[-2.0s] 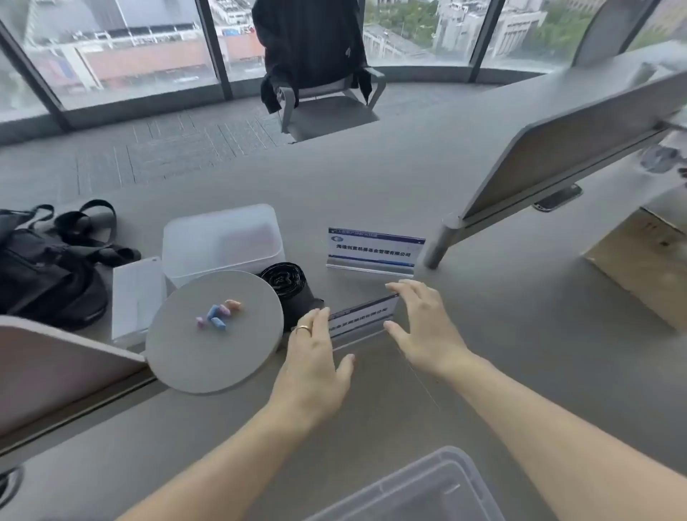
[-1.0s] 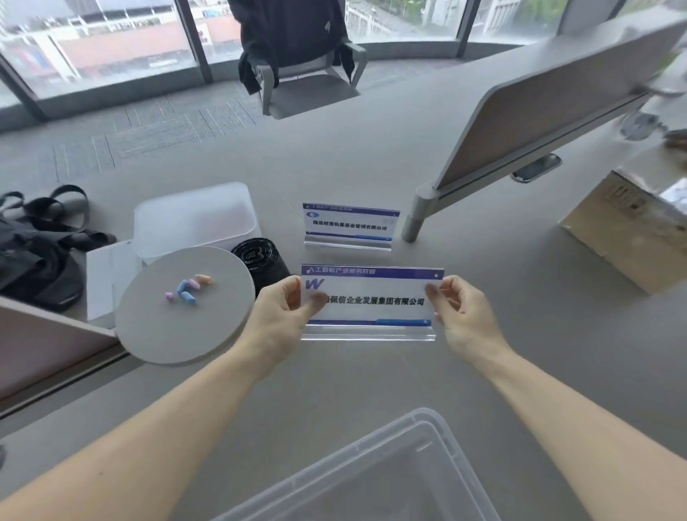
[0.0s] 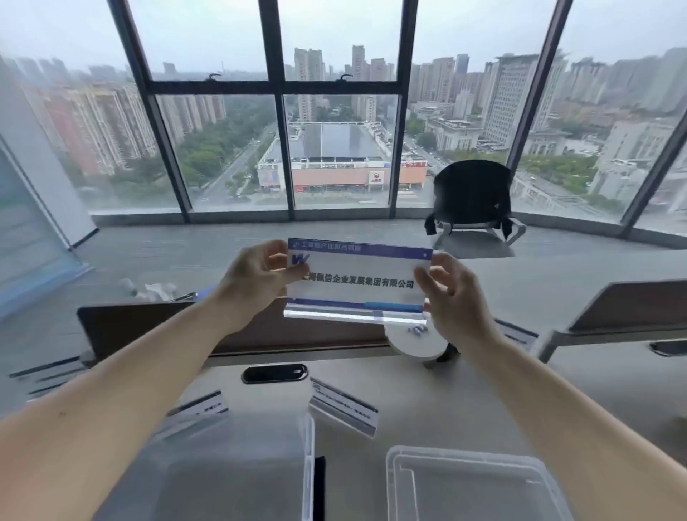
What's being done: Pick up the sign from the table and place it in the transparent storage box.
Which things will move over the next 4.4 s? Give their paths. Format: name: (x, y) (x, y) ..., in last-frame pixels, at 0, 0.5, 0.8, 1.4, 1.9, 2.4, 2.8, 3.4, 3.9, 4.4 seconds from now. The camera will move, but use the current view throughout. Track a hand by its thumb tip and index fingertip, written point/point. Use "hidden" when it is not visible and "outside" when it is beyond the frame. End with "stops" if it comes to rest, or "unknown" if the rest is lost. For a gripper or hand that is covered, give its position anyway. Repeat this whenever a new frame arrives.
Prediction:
acrylic name sign with purple W logo: (357, 280) (108, 405) (115, 439) (159, 519) outside outside stops
left hand: (309, 270)/(307, 263) (108, 387)/(87, 398) (98, 428)/(102, 433) (137, 512)/(139, 509) (131, 514)/(137, 482) (148, 430)/(149, 424) (256, 278)/(256, 277) (530, 242)/(514, 230) (511, 293)/(495, 290) (487, 317)/(469, 310)
right hand: (415, 265)/(417, 269) (175, 348)/(165, 351) (143, 427)/(186, 403) (173, 511)/(169, 516) (158, 514)/(149, 519) (170, 457)/(173, 457) (301, 306)/(306, 298) (625, 285)/(629, 275) (588, 322)/(594, 320) (533, 339)/(545, 336)

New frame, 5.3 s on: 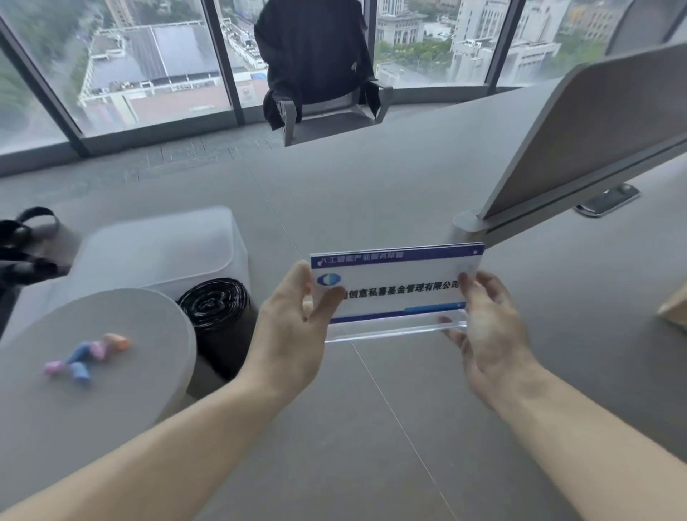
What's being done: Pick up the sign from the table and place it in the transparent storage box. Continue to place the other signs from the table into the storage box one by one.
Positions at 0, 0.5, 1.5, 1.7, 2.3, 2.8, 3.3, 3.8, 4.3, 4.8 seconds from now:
acrylic name sign with blue oval logo: (395, 292) (345, 393) hidden hidden hidden hidden hidden hidden hidden hidden
right hand: (462, 272)/(460, 272) (369, 401)/(368, 380) unknown

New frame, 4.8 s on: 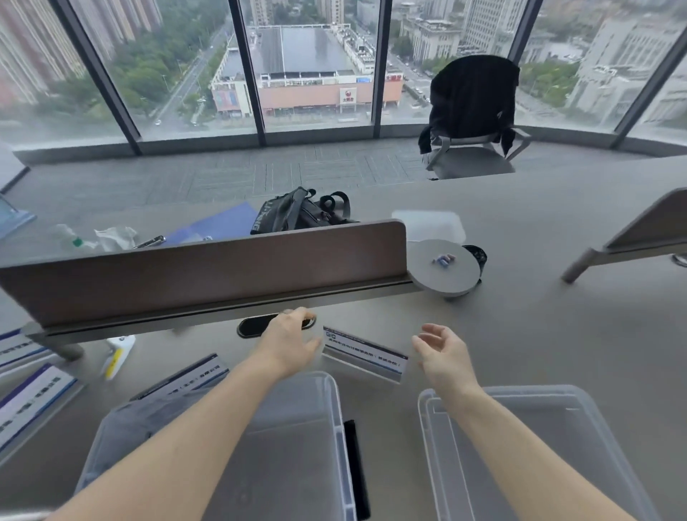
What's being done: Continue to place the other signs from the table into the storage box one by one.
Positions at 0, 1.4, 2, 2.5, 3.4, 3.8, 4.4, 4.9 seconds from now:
acrylic name sign with blue square emblem: (365, 354) (369, 281) (177, 360) (181, 476) (203, 499) (201, 499) (201, 500) (203, 478)
left hand: (317, 339)/(311, 319) (313, 271)/(324, 264) (143, 351)/(162, 336) (150, 459)/(174, 446) (186, 494)/(190, 509) (187, 493)/(189, 494) (192, 490)/(187, 495) (59, 383)/(83, 381)
right hand: (410, 338)/(417, 330) (421, 272)/(423, 288) (237, 280)/(236, 291) (214, 440)/(202, 438) (215, 496)/(212, 500) (210, 504)/(199, 513) (201, 509)/(206, 507) (175, 384)/(192, 355)

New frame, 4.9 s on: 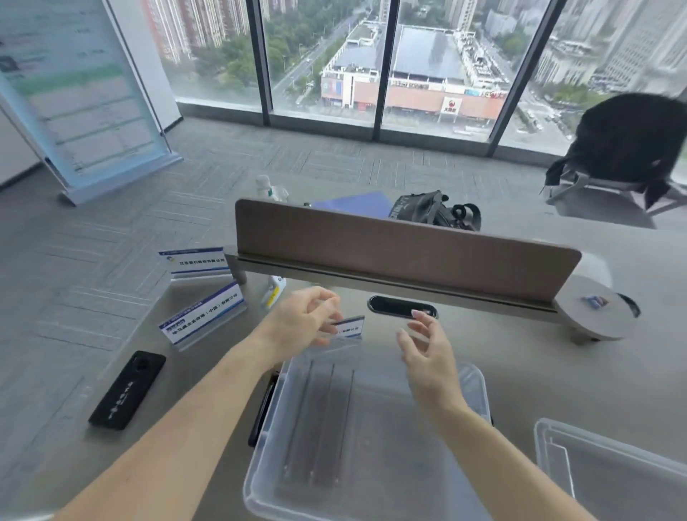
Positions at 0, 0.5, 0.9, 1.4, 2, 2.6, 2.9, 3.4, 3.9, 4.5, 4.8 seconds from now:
acrylic name sign with dark logo: (341, 331) (341, 331) (341, 331) (326, 327) (372, 248) (443, 241) (419, 343) (381, 435) (379, 436) (365, 432) (367, 428)
left hand: (333, 300)/(339, 305) (284, 239)/(288, 239) (296, 337)/(288, 316) (295, 324)/(297, 331) (355, 239)/(349, 245) (446, 200)/(447, 222) (415, 304)/(420, 316) (376, 413)/(381, 421) (387, 422)/(374, 429) (373, 418)/(359, 423) (374, 407)/(362, 412)
right hand: (399, 331)/(409, 312) (387, 244)/(390, 236) (350, 321)/(360, 298) (351, 320)/(347, 321) (390, 245)/(387, 240) (479, 265)/(471, 248) (463, 352)/(450, 339) (404, 450)/(399, 438) (395, 452)/(381, 449) (374, 436)/(370, 439) (377, 423)/(391, 410)

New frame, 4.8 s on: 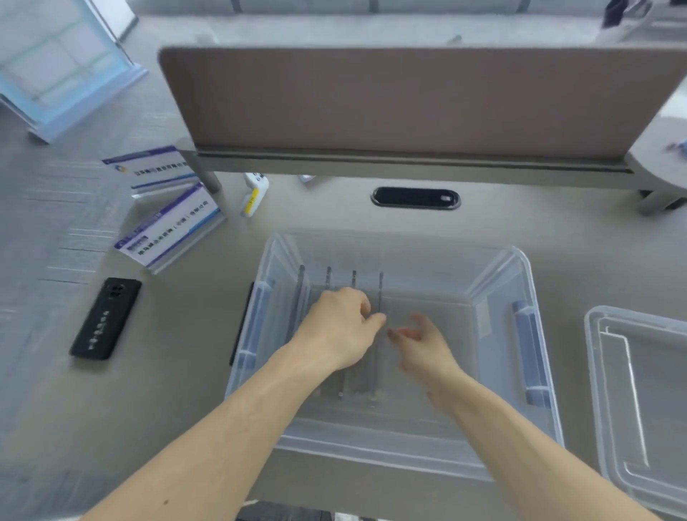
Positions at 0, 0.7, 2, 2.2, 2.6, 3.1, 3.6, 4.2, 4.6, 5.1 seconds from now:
acrylic name sign with dark logo: (379, 335) (381, 317) stops
acrylic name sign with KPMG logo: (170, 228) (170, 228) (120, 167) (95, 103) outside (517, 68) (503, 271) (423, 346) (412, 344) (409, 350)
left hand: (382, 310)/(369, 318) (54, 165)/(49, 152) (84, 172)/(79, 164) (55, 104)/(33, 92) outside (521, 21)/(510, 13) (493, 223)/(510, 232) (409, 331)/(424, 333) (412, 331)/(411, 329) (411, 336)/(399, 321)
right hand: (390, 329)/(408, 314) (204, 144)/(231, 136) (160, 150)/(158, 152) (146, 94)/(149, 103) outside outside (548, 288)/(536, 281) (436, 359)/(433, 351) (430, 353)/(426, 348) (418, 356)/(411, 358)

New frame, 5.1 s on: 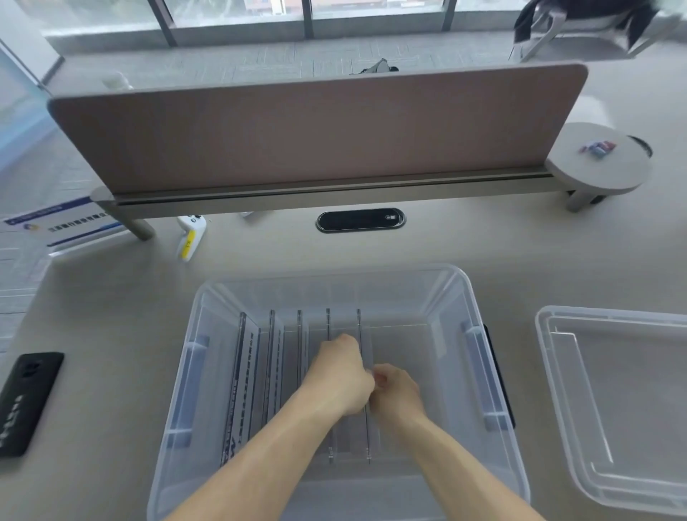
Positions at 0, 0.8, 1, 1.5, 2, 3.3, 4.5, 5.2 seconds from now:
acrylic name sign with KPMG logo: (364, 385) (367, 364) stops
acrylic name sign with blue-yellow bank logo: (67, 226) (67, 226) (67, 226) (67, 226) (67, 226) outside outside (389, 355)
left hand: (363, 371)/(351, 354) (270, 283)/(268, 284) (37, 191)/(55, 199) outside outside outside outside (372, 358)/(369, 385)
right hand: (375, 389)/(366, 394) (377, 321)/(385, 303) (264, 218)/(301, 200) outside (44, 197)/(50, 167) outside unknown

